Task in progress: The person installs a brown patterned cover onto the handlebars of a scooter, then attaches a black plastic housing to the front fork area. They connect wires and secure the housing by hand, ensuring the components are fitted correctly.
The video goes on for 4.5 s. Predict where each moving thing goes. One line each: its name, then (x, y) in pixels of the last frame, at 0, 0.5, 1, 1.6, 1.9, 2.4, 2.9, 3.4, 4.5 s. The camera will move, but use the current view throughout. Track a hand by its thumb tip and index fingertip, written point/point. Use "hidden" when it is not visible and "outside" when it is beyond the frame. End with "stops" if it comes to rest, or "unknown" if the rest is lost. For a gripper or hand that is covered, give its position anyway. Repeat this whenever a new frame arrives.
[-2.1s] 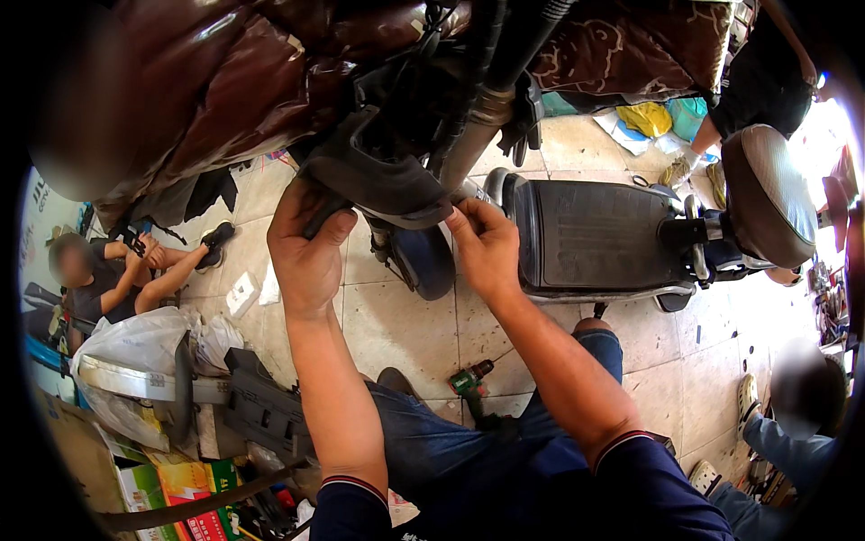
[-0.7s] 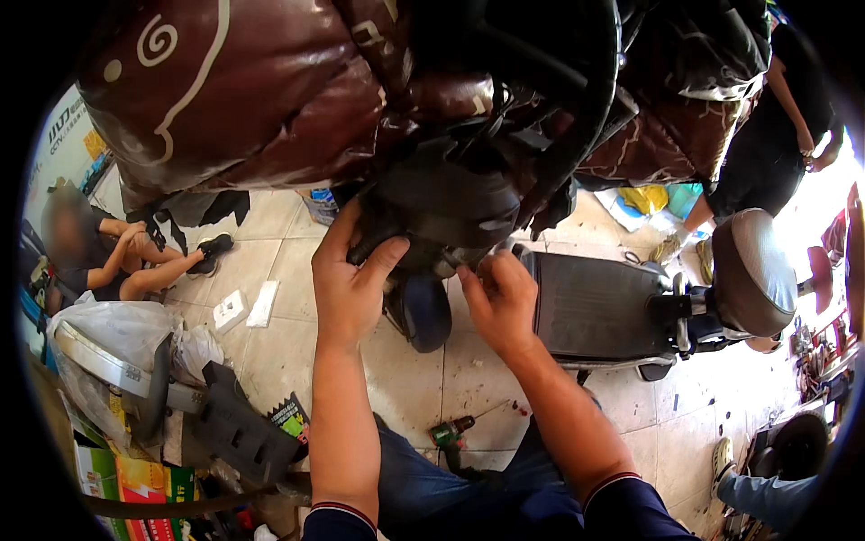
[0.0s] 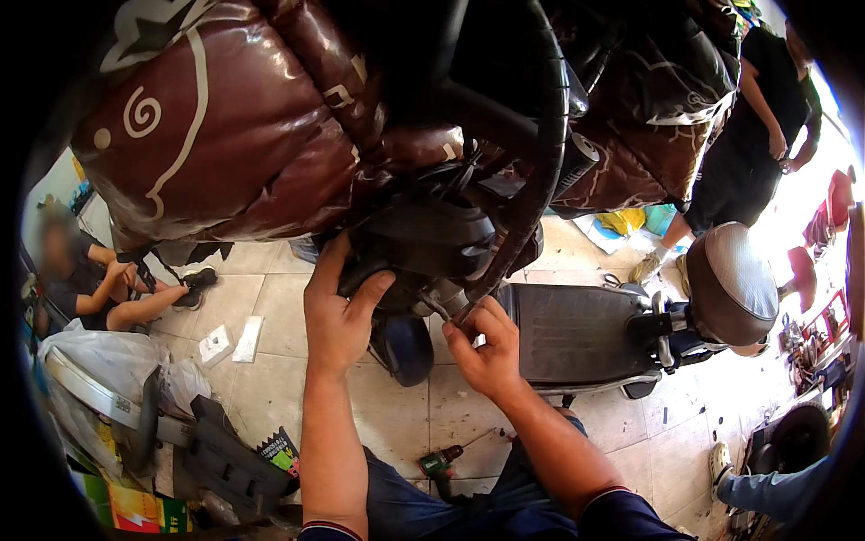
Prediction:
black plastic housing: (422, 243) (406, 245) (379, 262) (394, 254) (395, 255) (391, 253) (421, 257) (427, 244) (435, 263)
left hand: (393, 273)/(358, 231) (371, 272)/(348, 228) (353, 279)/(333, 238) (359, 274)/(342, 234) (363, 275)/(344, 230) (362, 274)/(345, 231) (388, 283)/(364, 241) (396, 273)/(366, 231) (404, 293)/(371, 245)
right hand: (451, 324)/(461, 328) (463, 288)/(475, 281) (429, 291)/(436, 260) (436, 288)/(442, 259) (436, 288)/(444, 259) (426, 302)/(446, 261) (443, 359)/(477, 287) (437, 353)/(447, 248) (497, 302)/(529, 246)

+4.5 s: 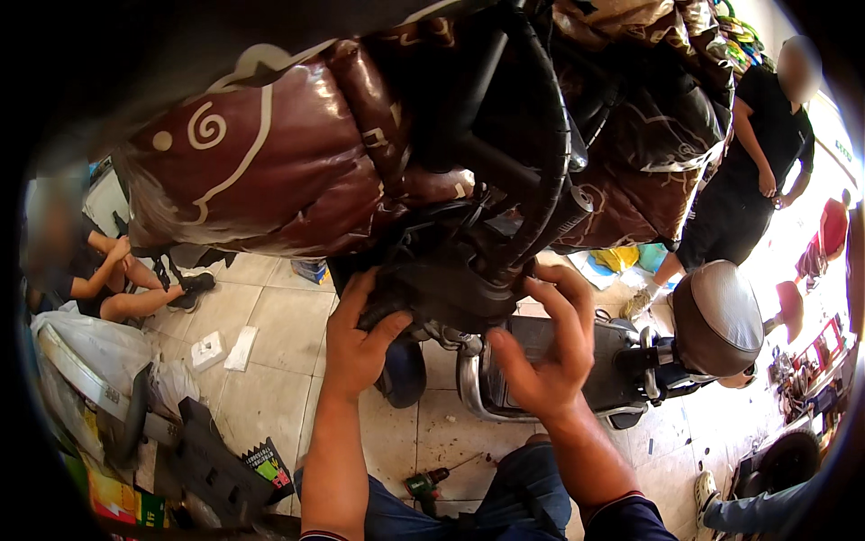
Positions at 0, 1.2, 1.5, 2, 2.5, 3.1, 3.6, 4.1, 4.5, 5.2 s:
black plastic housing: (441, 291) (453, 284) (457, 271) (459, 270) (452, 271) (458, 282) (467, 285) (465, 293) (462, 281) (443, 275)
left hand: (411, 316)/(383, 269) (421, 314)/(394, 270) (425, 302)/(392, 260) (420, 303)/(391, 251) (415, 299)/(382, 252) (407, 327)/(395, 305) (420, 309)/(393, 278) (424, 313)/(402, 268) (421, 293)/(406, 251) (406, 292)/(387, 263)
right hand: (497, 329)/(529, 281) (501, 205)/(557, 96) (502, 199)/(560, 95) (507, 193)/(558, 93) (505, 190)/(561, 102) (506, 190)/(559, 95) (512, 198)/(563, 98) (513, 199)/(564, 99) (513, 199)/(564, 100) (508, 200)/(557, 104)

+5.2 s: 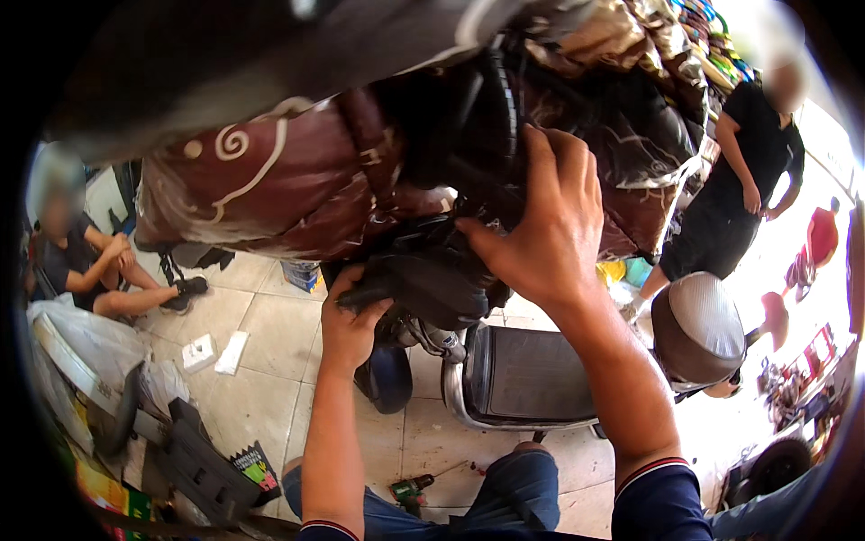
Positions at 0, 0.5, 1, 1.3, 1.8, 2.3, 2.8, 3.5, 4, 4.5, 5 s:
black plastic housing: (426, 284) (427, 283) (429, 282) (432, 278) (437, 283) (437, 288) (434, 281) (437, 272) (434, 270) (442, 273) (445, 276)
right hand: (484, 215)/(530, 128) (482, 219)/(530, 128) (479, 218)/(528, 127) (490, 215)/(544, 131) (459, 317)/(489, 239) (453, 309)/(478, 243) (456, 305)/(482, 241) (466, 314)/(507, 272) (410, 356)/(424, 339) (395, 333)/(389, 314) (374, 334)/(386, 298)

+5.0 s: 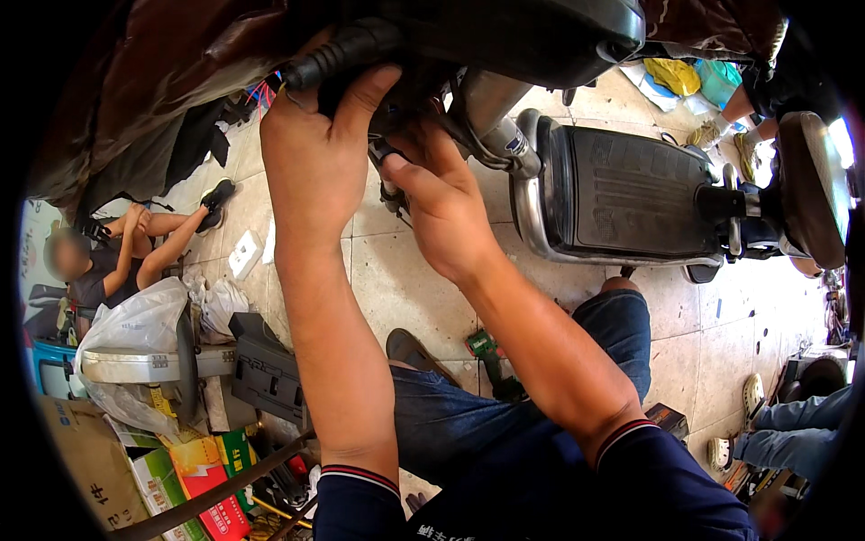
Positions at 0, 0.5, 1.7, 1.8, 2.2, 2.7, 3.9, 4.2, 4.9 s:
black plastic housing: (487, 38) (476, 34) (405, 69) (407, 64) (397, 64) (408, 63) (470, 34) (468, 29) (429, 41)
left hand: (397, 68)/(363, 41) (389, 68)/(361, 45) (339, 96)/(330, 84) (335, 100)/(323, 86) (336, 100)/(326, 87) (339, 103)/(327, 83) (388, 78)/(351, 71) (391, 74)/(363, 69) (356, 100)/(327, 92)
right hand: (391, 161)/(403, 104) (400, 194)/(427, 124) (389, 198)/(416, 106) (382, 194)/(412, 102) (372, 188)/(408, 98) (375, 184)/(409, 99) (420, 232)/(444, 134) (425, 222)/(451, 126) (426, 221)/(430, 156)

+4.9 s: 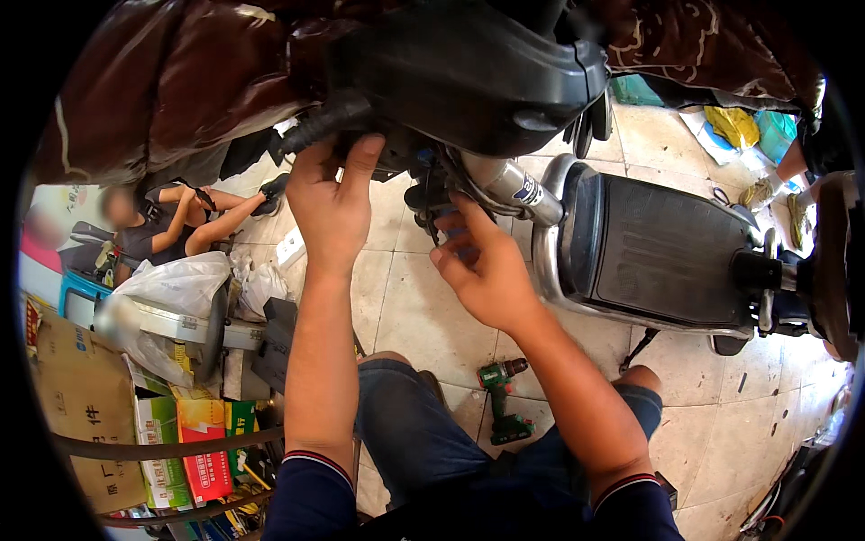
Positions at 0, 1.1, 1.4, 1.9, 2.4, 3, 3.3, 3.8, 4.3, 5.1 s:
black plastic housing: (453, 84) (409, 107) (403, 102) (429, 82) (419, 86) (430, 78) (443, 66) (476, 67) (475, 66) (480, 61)
left hand: (379, 137)/(359, 125) (372, 147)/(342, 118) (372, 147)/(348, 117) (369, 147)/(345, 119) (369, 147)/(346, 118) (371, 148)/(342, 115) (364, 171)/(330, 148) (418, 201)/(425, 163) (440, 200)/(439, 152) (470, 209)/(441, 141)
right hand: (438, 253)/(454, 192) (441, 213)/(447, 144) (405, 231)/(447, 150) (395, 206)/(446, 134) (417, 221)/(467, 153) (404, 218)/(464, 152) (404, 213)/(448, 138) (429, 208)/(447, 144) (444, 209)/(457, 149) (440, 198)/(449, 141)

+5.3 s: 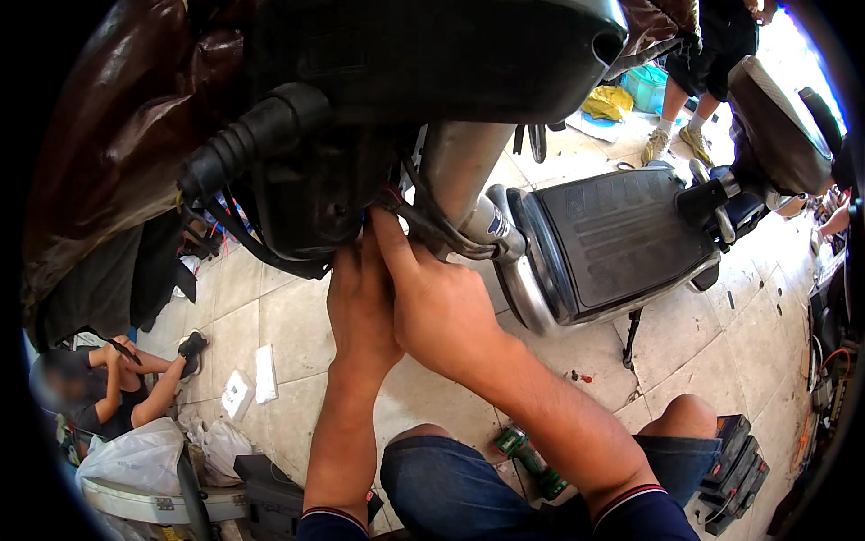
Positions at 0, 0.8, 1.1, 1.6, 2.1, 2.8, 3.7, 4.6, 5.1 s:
black plastic housing: (389, 103) (382, 101) (374, 96) (372, 96) (375, 99) (395, 105) (451, 116) (476, 119) (460, 121)
left hand: (423, 282)/(369, 209) (414, 272)/(370, 200) (412, 248)/(382, 189) (416, 264)/(366, 198) (424, 263)/(374, 196) (372, 291)/(328, 245) (339, 251)/(380, 227) (369, 234)/(409, 219) (371, 220)/(410, 206)
right hand: (395, 280)/(382, 209) (389, 277)/(382, 208) (416, 310)/(407, 214) (406, 286)/(393, 196) (412, 294)/(385, 203) (408, 286)/(395, 193) (441, 288)/(452, 175) (451, 275)/(482, 172) (454, 263)/(463, 181)

